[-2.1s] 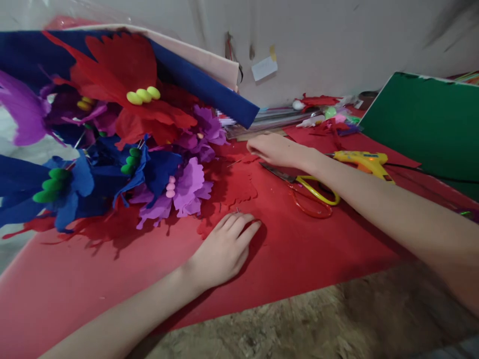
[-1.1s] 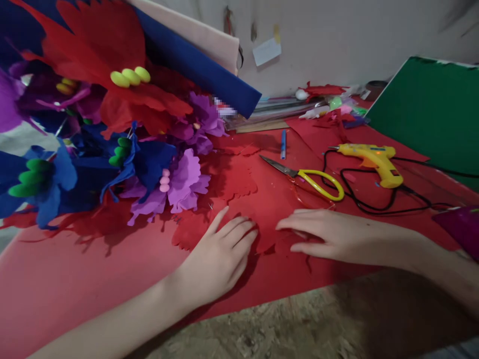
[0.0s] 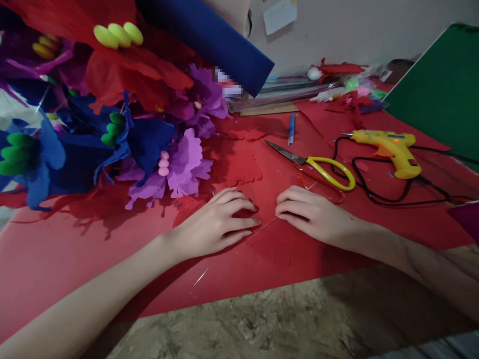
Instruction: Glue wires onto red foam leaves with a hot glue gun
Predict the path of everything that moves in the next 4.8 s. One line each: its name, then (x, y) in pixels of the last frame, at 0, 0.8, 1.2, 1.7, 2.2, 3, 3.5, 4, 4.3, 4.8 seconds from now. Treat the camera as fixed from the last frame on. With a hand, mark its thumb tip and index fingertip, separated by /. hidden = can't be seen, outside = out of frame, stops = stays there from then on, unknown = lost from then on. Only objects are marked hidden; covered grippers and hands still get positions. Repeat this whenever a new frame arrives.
thin silver wire: (263, 228) (264, 228) (271, 224) (271, 222) (271, 220) (286, 212) (292, 210) (270, 182) (273, 187) (289, 190)
red foam leaf: (271, 242) (271, 242) (271, 242) (271, 242) (271, 242) (271, 242) (271, 242) (265, 238) stops
left hand: (251, 231)/(261, 227) (254, 241)/(260, 227) (255, 243)/(259, 227) (255, 240)/(259, 225) (256, 240)/(260, 226) (280, 216)/(288, 221) (282, 215)/(288, 218) (273, 182)/(269, 186) (276, 188)/(273, 193) (288, 196)/(281, 203)
right hand: (281, 214)/(278, 220) (281, 216)/(277, 221) (294, 208)/(290, 214) (294, 206)/(292, 213) (293, 206)/(292, 212) (299, 210)/(290, 215) (304, 219)/(299, 222) (276, 249)/(262, 232) (317, 177)/(314, 158) (309, 175)/(312, 160)

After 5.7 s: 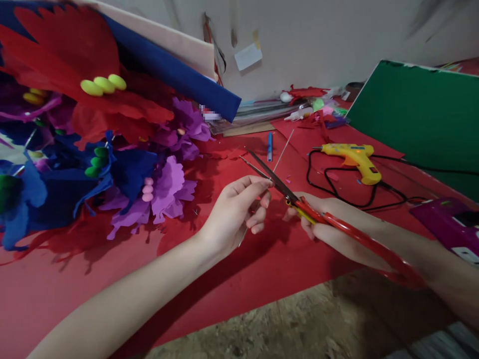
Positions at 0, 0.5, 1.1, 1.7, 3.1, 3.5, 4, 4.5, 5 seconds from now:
scissors with yellow and red handles: (308, 210) (310, 213) (312, 211) (302, 193) (297, 180) stops
thin silver wire: (270, 179) (275, 183) (273, 184) (267, 195) (234, 237) (252, 232) (247, 236) (261, 236) (263, 229)
red foam leaf: (244, 248) (244, 248) (244, 248) (244, 248) (255, 234) (256, 234) (260, 235) stops
left hand: (265, 186)/(269, 191) (270, 187)/(270, 205) (269, 186)/(272, 200) (267, 194)/(272, 203) (236, 220)/(244, 216) (257, 239)/(262, 221) (255, 241)/(256, 225) (254, 241)/(263, 216) (266, 252)/(271, 208)
right hand: (303, 224)/(289, 221) (304, 224)/(294, 225) (287, 209)/(292, 219) (279, 194)/(301, 201) (281, 247)/(276, 251) (278, 244)/(270, 246) (281, 243)/(270, 245) stops

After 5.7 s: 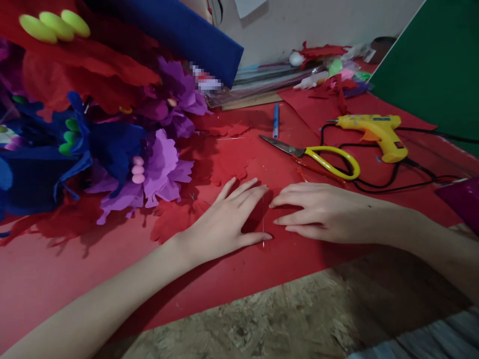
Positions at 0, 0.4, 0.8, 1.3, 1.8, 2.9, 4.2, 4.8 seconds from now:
yellow hot glue gun: (377, 131) (377, 131) (377, 131) (377, 131) (377, 131) (377, 131) hidden (314, 169)
left hand: (271, 242)/(270, 192) (273, 243)/(269, 196) (268, 255)/(267, 191) (268, 253)/(265, 201) (266, 249)/(264, 203) (269, 254)/(264, 200) (268, 253)/(261, 202) (269, 256)/(261, 203)
right hand: (291, 225)/(279, 231) (291, 224)/(280, 232) (291, 224)/(280, 231) (290, 225)/(280, 230) (291, 225)/(279, 230) (286, 233)/(273, 233) unknown

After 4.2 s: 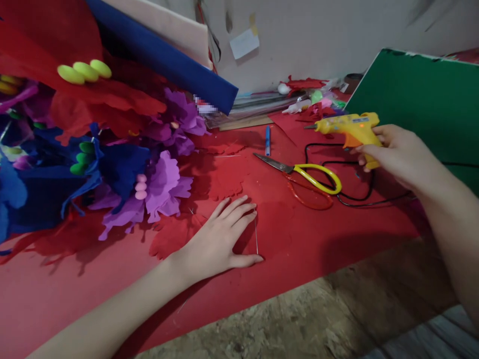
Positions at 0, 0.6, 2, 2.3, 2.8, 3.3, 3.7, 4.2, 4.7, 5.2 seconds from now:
yellow hot glue gun: hidden (299, 187) (289, 205) (287, 207) (290, 200) (291, 197) (291, 192) (290, 201) (286, 203) (284, 203)
left hand: (264, 264)/(257, 216) (265, 267)/(257, 216) (266, 268)/(258, 213) (265, 268)/(258, 213) (265, 269)/(258, 213) (265, 270)/(257, 209) (267, 270)/(253, 231) stops

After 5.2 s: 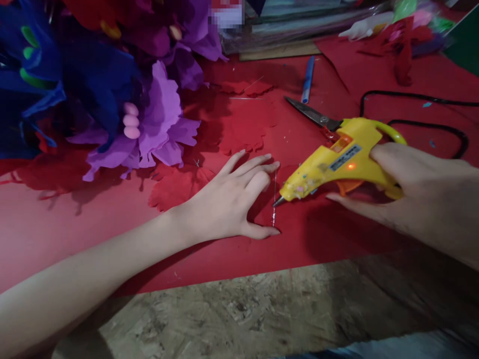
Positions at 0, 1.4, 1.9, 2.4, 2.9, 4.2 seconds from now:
yellow hot glue gun: (341, 160) (344, 150) (345, 150) (339, 165) (340, 165) (336, 170)
right hand: (335, 198)/(376, 184) (339, 177)/(362, 157) (349, 170)/(368, 162) (354, 186)/(359, 175) (339, 196)/(373, 182) (335, 202)/(365, 180)

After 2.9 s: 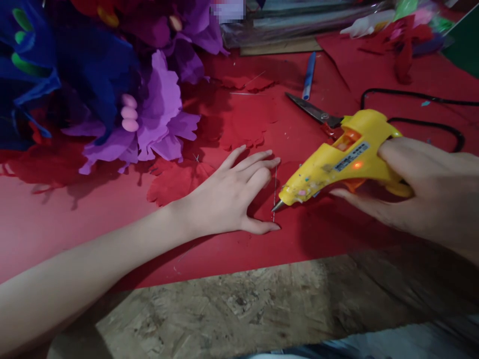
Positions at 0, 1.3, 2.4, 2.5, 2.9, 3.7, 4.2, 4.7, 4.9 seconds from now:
yellow hot glue gun: (343, 159) (338, 164) (353, 136) (356, 132) (375, 119) (441, 91) outside stops
left hand: (280, 234)/(270, 194) (280, 236)/(271, 192) (278, 231)/(268, 192) (278, 232)/(267, 193) (276, 235)/(265, 194) (265, 191)/(272, 185) (229, 147)/(236, 150) (231, 120)/(238, 128) (234, 121)/(238, 126)
right hand: (340, 191)/(374, 177) (336, 197)/(365, 176) (338, 173)/(369, 151) (337, 172)/(366, 151) (350, 157)/(370, 128) (423, 108)/(438, 101) (327, 184)/(299, 179) (324, 187)/(296, 182) (323, 187)/(296, 182)

